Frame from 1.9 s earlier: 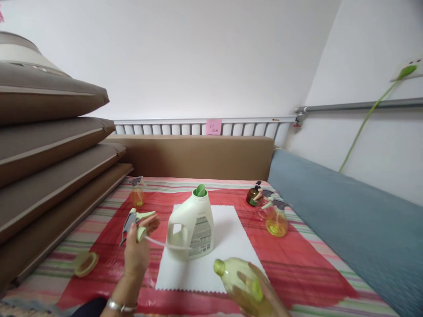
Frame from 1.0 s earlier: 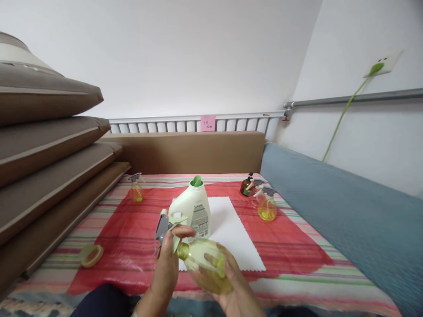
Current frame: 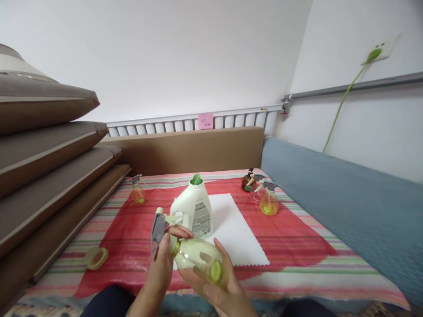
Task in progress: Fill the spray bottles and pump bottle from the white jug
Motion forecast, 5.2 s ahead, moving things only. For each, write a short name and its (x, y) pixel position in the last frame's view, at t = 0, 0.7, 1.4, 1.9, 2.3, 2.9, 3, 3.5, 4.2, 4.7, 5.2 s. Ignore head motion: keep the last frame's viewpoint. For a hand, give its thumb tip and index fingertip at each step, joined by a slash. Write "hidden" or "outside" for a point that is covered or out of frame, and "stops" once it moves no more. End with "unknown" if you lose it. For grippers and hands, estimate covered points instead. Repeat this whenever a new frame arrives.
smooth yellow spray bottle: (202, 261) (198, 290) (201, 280) (204, 267) (204, 269) (209, 264) (211, 263) (210, 265) (211, 269) (209, 271) (208, 272)
grey and pale green trigger spray head: (160, 229) (170, 224) (177, 219) (180, 215) (177, 214) (172, 215) (167, 214) (170, 217) (178, 223) (182, 219) (184, 219)
right hand: (210, 281)/(216, 242) (221, 278)/(188, 287) (223, 276)/(189, 280) (221, 274)/(206, 255) (222, 269)/(203, 260) (222, 279)/(218, 246) (224, 279)/(220, 245) (225, 276)/(214, 246) (229, 275)/(209, 250) (229, 265)/(203, 262) (227, 265)/(198, 279)

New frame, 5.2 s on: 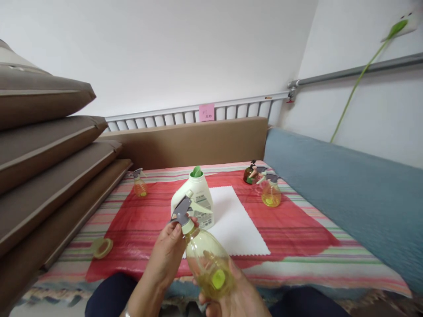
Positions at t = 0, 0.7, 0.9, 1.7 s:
right hand: (227, 256)/(198, 269) (225, 257)/(198, 265) (228, 255)/(202, 258) (226, 259)/(203, 254)

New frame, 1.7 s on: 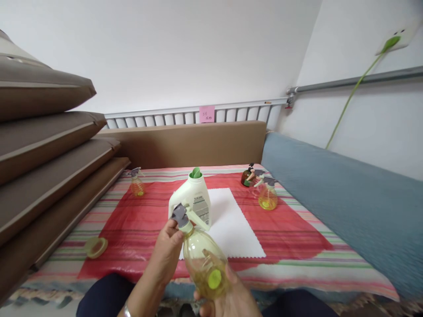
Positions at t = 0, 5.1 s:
smooth yellow spray bottle: (206, 262) (129, 199)
grey and pale green trigger spray head: (182, 217) (126, 185)
left hand: (186, 228)/(190, 214) (232, 255)/(225, 227)

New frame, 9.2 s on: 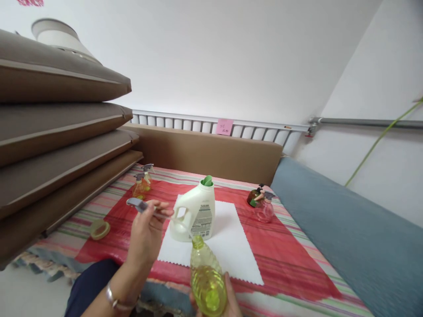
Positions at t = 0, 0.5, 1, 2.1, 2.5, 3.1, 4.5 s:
ribbed yellow spray bottle: (207, 280) (232, 273) (254, 266) (300, 216) (300, 212) (296, 204) (276, 193)
grey and white trigger spray head: (140, 205) (167, 196) (181, 194) (214, 189) (216, 189) (218, 191) (217, 193)
white jug with green spout: (196, 212) (196, 212) (209, 210) (236, 214) stops
left hand: (154, 203)/(158, 204) (172, 194)/(180, 193) (190, 194)/(193, 194) (223, 196)/(220, 201) (224, 196)/(221, 202) (226, 199)/(224, 203) (225, 200)/(223, 204)

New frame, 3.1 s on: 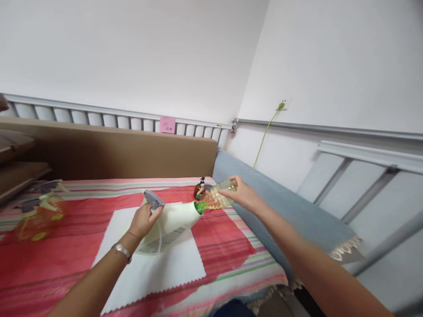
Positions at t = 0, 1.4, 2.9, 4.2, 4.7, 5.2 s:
ribbed yellow spray bottle: (219, 195) (202, 192) (184, 270) (137, 285) (132, 298) (129, 308)
grey and white trigger spray head: (153, 200) (152, 202) (75, 226) (60, 282) (63, 279) (63, 283)
white jug with green spout: (171, 225) (168, 227) (129, 228) stops
left hand: (162, 207)/(162, 211) (160, 209)/(160, 214) (82, 220)/(102, 218) (87, 268)/(113, 256) (87, 272)/(109, 272) (89, 279)/(107, 279)
right hand: (219, 190)/(227, 180) (202, 197)/(200, 175) (199, 262)/(192, 254) (159, 277)/(155, 262) (158, 285)/(151, 270) (153, 282)/(131, 293)

